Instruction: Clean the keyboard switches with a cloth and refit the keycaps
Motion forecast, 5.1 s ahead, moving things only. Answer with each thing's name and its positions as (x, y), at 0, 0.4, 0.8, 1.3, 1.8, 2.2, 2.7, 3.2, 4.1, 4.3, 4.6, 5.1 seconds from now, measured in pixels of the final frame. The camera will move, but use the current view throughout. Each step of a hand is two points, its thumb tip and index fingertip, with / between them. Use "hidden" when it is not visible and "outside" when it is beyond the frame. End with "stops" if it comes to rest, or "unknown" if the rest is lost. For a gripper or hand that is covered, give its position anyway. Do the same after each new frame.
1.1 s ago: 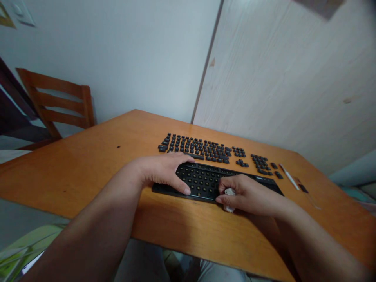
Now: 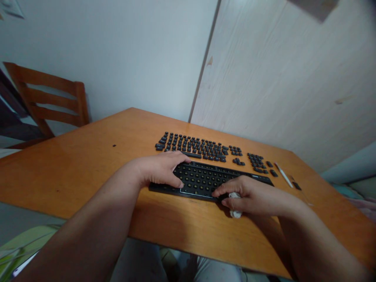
crumpled white cloth: (235, 204) (235, 204) (234, 204) (235, 204) (232, 189) (230, 179) (218, 181) (213, 181) (209, 173) (212, 176) (209, 174) (192, 172)
left hand: (181, 186)/(191, 165) (180, 184)/(191, 165) (180, 187)/(190, 165) (180, 187)/(190, 165) (182, 177)/(190, 164) (184, 154)/(183, 152) (185, 149)/(181, 154) (186, 152)/(182, 156) stops
right hand: (228, 206)/(217, 205) (227, 207)/(219, 210) (226, 207)/(219, 210) (227, 205)/(218, 206) (222, 188)/(219, 188) (222, 185)/(223, 184) (214, 186)/(212, 185) (213, 184)/(214, 186) (209, 177)/(206, 178) (211, 180)/(207, 179) (209, 179)/(206, 179) (194, 176)/(195, 178)

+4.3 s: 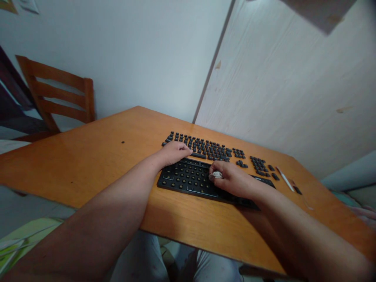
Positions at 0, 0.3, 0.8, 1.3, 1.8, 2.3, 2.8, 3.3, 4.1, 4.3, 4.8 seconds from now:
crumpled white cloth: (216, 175) (214, 174) (197, 171) (184, 167) (189, 168) (201, 170) (189, 184) (189, 182) (190, 181) (190, 183) (191, 186)
left hand: (193, 152)/(188, 156) (193, 152)/(188, 157) (193, 151)/(188, 157) (190, 143)/(190, 155) stops
right hand: (215, 180)/(211, 178) (214, 178)/(210, 179) (199, 175)/(200, 177) (186, 172)/(189, 173) (190, 173)/(192, 175) (195, 178)/(192, 173) (179, 196)/(172, 184) (178, 195)/(173, 183) (179, 193)/(175, 180) (179, 195)/(174, 182) (179, 200)/(174, 186)

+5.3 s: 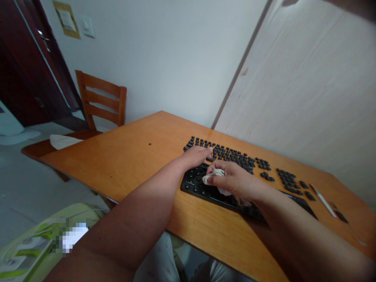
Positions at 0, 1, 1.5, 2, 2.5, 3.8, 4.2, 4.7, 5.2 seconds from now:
crumpled white cloth: (216, 175) (198, 178) (199, 179) (198, 178) (198, 171) (194, 174) (223, 157) (232, 165) (224, 156)
left hand: (213, 147)/(211, 159) (205, 135)/(210, 152) (203, 134)/(210, 152) (203, 134)/(210, 153) (204, 134)/(209, 152) (200, 132)/(209, 150) (203, 128)/(210, 144) (226, 148)/(222, 150) (217, 152)/(213, 149)
right hand: (206, 182)/(208, 177) (197, 179)/(195, 182) (198, 180)/(198, 183) (200, 182)/(198, 184) (197, 176)/(195, 178) (191, 178)/(192, 182) (210, 155)/(212, 154) (224, 148)/(226, 148) (216, 157)/(215, 152)

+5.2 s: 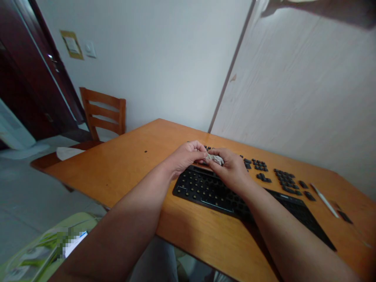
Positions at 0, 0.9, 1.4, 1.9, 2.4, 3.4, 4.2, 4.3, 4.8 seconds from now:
crumpled white cloth: (215, 160) (203, 172) (191, 173) (192, 172) (193, 178) (189, 179) (193, 186) (193, 186) (195, 182)
left hand: (209, 156)/(205, 154) (195, 147)/(195, 151) (197, 150)/(197, 154) stops
right hand: (208, 161)/(207, 156) (200, 175)/(197, 176) (194, 176)/(195, 179) (194, 178)/(197, 179) (195, 182)/(197, 186) (192, 183)/(190, 185) (190, 192)/(191, 191) (190, 191)/(190, 192) (194, 186)/(193, 190)

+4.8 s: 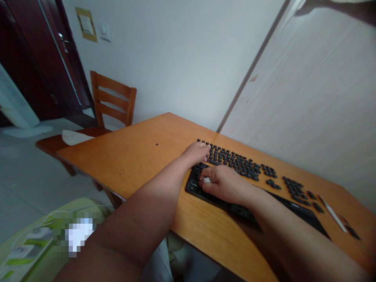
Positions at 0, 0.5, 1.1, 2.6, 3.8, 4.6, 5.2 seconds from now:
crumpled white cloth: (207, 180) (215, 184) (215, 169) (206, 171) (209, 182) (210, 187) (208, 186)
right hand: (206, 184)/(204, 188) (213, 189)/(203, 189) (209, 176)/(211, 174) (206, 174)/(204, 175) (209, 185)/(205, 187) (210, 190)/(207, 192) (208, 191)/(203, 192)

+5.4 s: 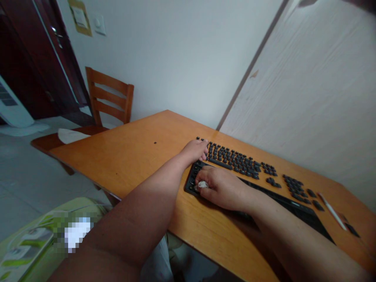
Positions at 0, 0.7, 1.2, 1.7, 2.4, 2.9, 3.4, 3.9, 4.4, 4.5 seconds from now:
crumpled white cloth: (202, 184) (213, 179) (201, 167) (204, 161) (204, 166) (215, 166) (215, 172) (223, 175) (234, 179) (237, 179)
left hand: (207, 141)/(207, 152) (207, 140)/(208, 152) (207, 140)/(207, 152) (205, 131)/(207, 152) (204, 131)/(207, 152) (205, 132)/(207, 151) (205, 132)/(206, 151) (205, 133)/(206, 151) stops
right hand: (203, 189)/(200, 190) (210, 184)/(208, 185) (200, 171)/(201, 173) (200, 165)/(201, 167) (203, 170)/(204, 173) (211, 170)/(209, 171) (215, 176)/(209, 178) (224, 180)/(225, 185) (230, 184)/(228, 185) (232, 184)/(230, 185)

